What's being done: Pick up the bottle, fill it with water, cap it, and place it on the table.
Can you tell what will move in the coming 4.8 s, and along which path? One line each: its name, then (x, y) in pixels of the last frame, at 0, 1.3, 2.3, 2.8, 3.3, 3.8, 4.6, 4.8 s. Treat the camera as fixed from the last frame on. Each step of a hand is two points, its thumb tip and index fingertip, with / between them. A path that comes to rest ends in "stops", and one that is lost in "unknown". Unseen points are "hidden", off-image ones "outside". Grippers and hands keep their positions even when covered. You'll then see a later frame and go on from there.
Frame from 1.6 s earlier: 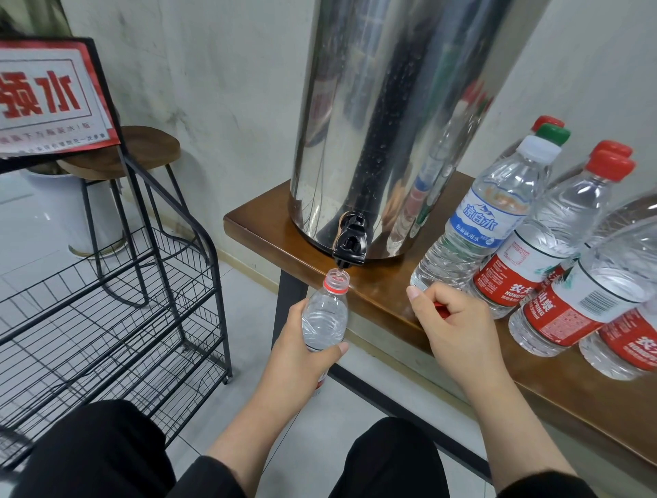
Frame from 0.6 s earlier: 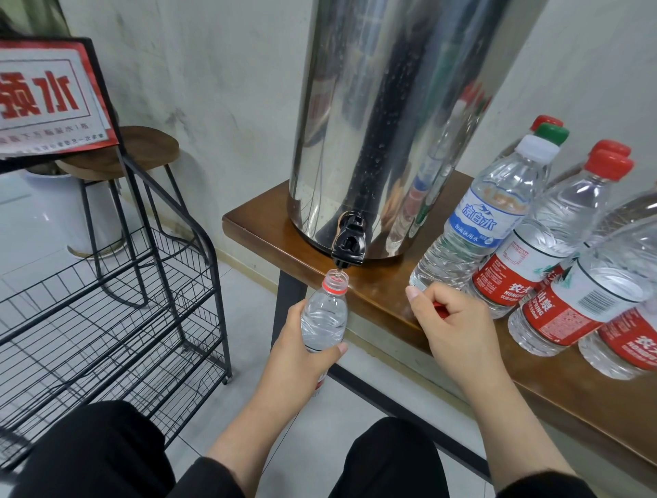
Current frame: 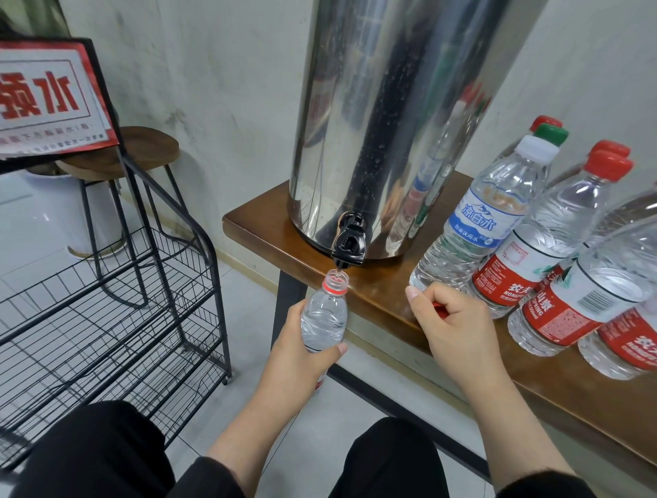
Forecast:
clear bottle with red label: (323, 329) (321, 326) (321, 324) (322, 325) (327, 371) (344, 398) (327, 394) (327, 398)
red bottle cap: (441, 309) (383, 266) (393, 249) (398, 241) (395, 307) (380, 335) (364, 312) (363, 311)
black dispenser tap lever: (349, 246) (350, 244) (350, 242) (365, 205) stops
left hand: (344, 342)/(319, 299) (346, 341)/(321, 297) (345, 339)/(319, 296) (348, 338)/(324, 293) (355, 387)/(336, 332) (377, 412)/(356, 342) (366, 402)/(346, 322) (364, 408)/(350, 330)
right hand: (410, 291)/(418, 322) (339, 263)/(335, 230) (342, 254)/(335, 225) (399, 192)/(380, 236) (379, 311)/(371, 276) (357, 351)/(342, 302) (369, 320)/(352, 298) (354, 324)/(354, 297)

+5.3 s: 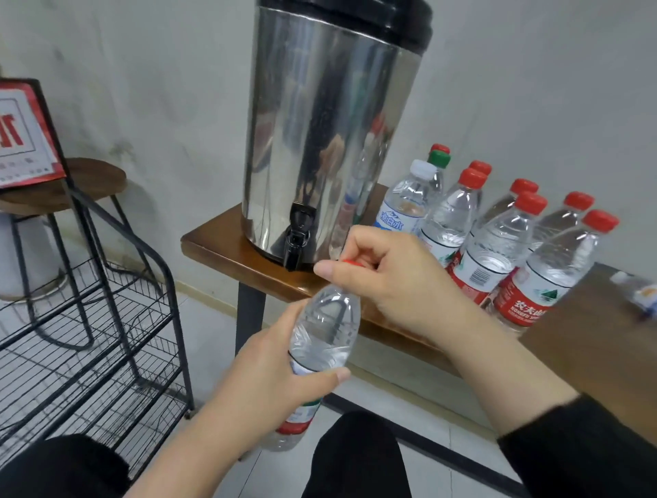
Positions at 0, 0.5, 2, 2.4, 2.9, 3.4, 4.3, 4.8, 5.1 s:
clear bottle with red label: (317, 354) (452, 339) (620, 280) (618, 281) (618, 281) (618, 281) (618, 281) hidden hidden
red bottle cap: (352, 265) hidden outside outside outside outside outside hidden hidden
clear bottle with blue label: (644, 295) (644, 295) (644, 295) (644, 295) outside outside (340, 356) (279, 370) (278, 373)
white bottle cap: (619, 277) (619, 277) (619, 277) (619, 277) (646, 287) outside (484, 264) (312, 258) hidden
left hand: (347, 370)/(332, 305) (479, 354)/(463, 289) (581, 309)/(579, 293) (601, 318)/(600, 320) (605, 323)/(600, 340) outside/(656, 386) (398, 373)/(380, 323) (293, 369)/(299, 323) (287, 374)/(291, 331)
right hand: (316, 266)/(352, 278) (462, 213)/(499, 249) (609, 310)/(618, 293) outside outside outside (376, 249)/(408, 289) (301, 255)/(281, 260) (317, 206)/(295, 227)

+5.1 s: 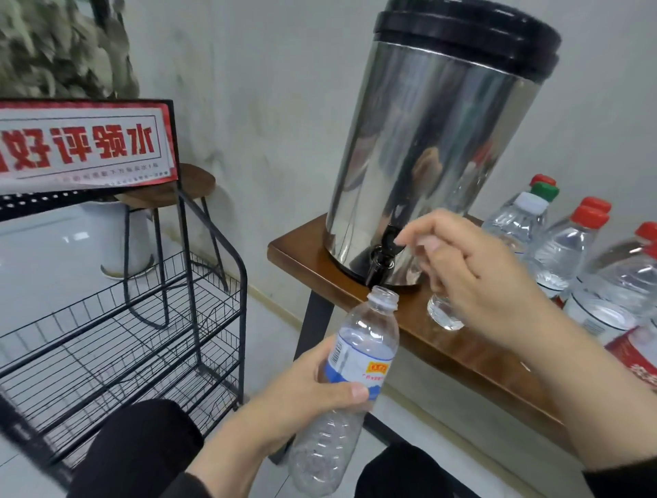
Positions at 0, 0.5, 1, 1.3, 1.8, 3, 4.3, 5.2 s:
clear bottle with blue label: (347, 390) (336, 347) (345, 343) (349, 343) stops
black dispenser tap lever: (392, 239) (394, 235) (384, 257) (380, 273) stops
left hand: (369, 396)/(370, 352) (361, 357)/(348, 320) (369, 352)/(357, 316) (372, 352)/(359, 316) (369, 357)/(356, 324) stops
right hand: (422, 234)/(400, 252) (376, 240)/(388, 248) (381, 251)/(380, 253) (383, 281)/(391, 240) (426, 311)/(428, 338) (431, 305)/(441, 340) stops

